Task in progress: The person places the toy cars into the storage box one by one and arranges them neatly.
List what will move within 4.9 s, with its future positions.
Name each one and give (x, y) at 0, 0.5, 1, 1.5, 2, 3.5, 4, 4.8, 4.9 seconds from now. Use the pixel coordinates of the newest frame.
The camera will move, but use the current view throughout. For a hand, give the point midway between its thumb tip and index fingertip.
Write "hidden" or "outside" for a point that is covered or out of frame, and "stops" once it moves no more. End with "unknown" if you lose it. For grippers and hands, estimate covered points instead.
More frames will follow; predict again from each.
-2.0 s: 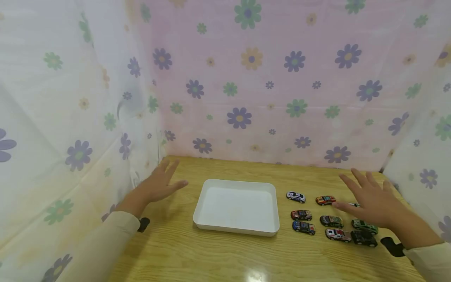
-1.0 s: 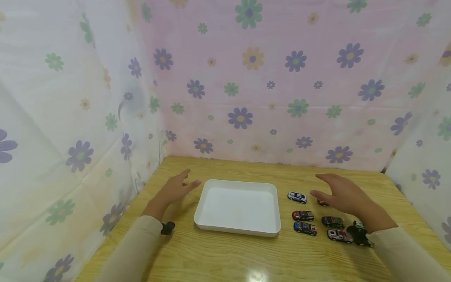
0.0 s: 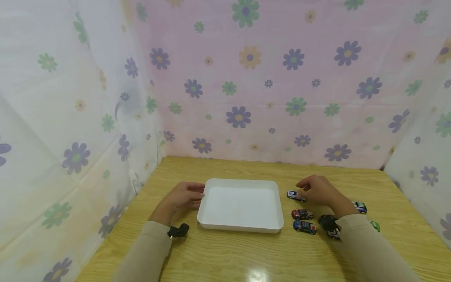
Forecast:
white and blue toy car: (295, 196) (294, 196) (291, 192) (288, 185) (273, 181) (235, 192) (229, 193) (224, 193) (224, 194)
right hand: (291, 190) (289, 194) (285, 190) (282, 184) (268, 180) (230, 190) (224, 192) (218, 193) (218, 193)

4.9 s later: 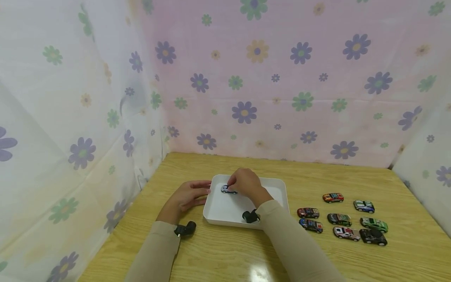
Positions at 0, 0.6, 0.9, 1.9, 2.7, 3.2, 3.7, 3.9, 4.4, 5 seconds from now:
right hand: (223, 189) (223, 188) (226, 185) (266, 182) (296, 192) (301, 203) (302, 210) stops

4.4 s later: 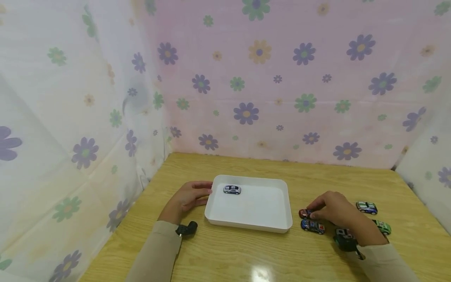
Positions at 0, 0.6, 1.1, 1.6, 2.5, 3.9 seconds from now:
red and black toy car: (309, 214) (306, 212) (301, 204) (292, 197) (269, 193) (246, 196)
right hand: (303, 214) (301, 212) (296, 204) (288, 198) (264, 194) (241, 198)

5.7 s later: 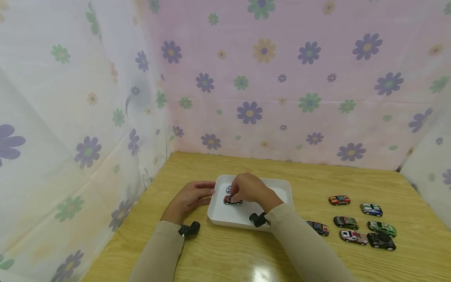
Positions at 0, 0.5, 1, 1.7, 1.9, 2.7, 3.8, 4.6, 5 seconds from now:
right hand: (227, 200) (227, 199) (232, 197) (253, 199) (262, 201) (296, 210) (306, 221) (306, 228) (307, 228)

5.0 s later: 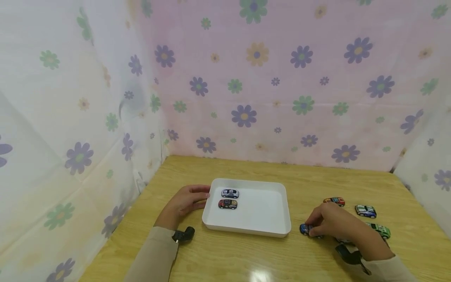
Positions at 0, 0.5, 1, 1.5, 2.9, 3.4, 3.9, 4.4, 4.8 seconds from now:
blue and black toy car: (311, 230) (309, 229) (309, 229) (306, 225) (296, 215) (287, 212) (276, 210) (262, 209) (252, 210)
right hand: (302, 231) (302, 232) (303, 231) (300, 227) (290, 217) (282, 214) (271, 212) (257, 211) (247, 213)

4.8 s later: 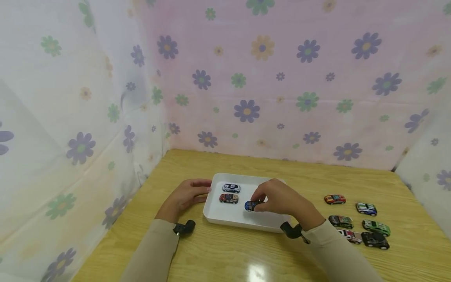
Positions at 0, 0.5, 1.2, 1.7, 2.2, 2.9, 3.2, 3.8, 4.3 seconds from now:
blue and black toy car: (254, 206) (242, 206) (230, 206) (226, 209) (226, 212) stops
right hand: (248, 208) (236, 208) (225, 207) (219, 209) (219, 211) (217, 209) (219, 207) (247, 192) (274, 185)

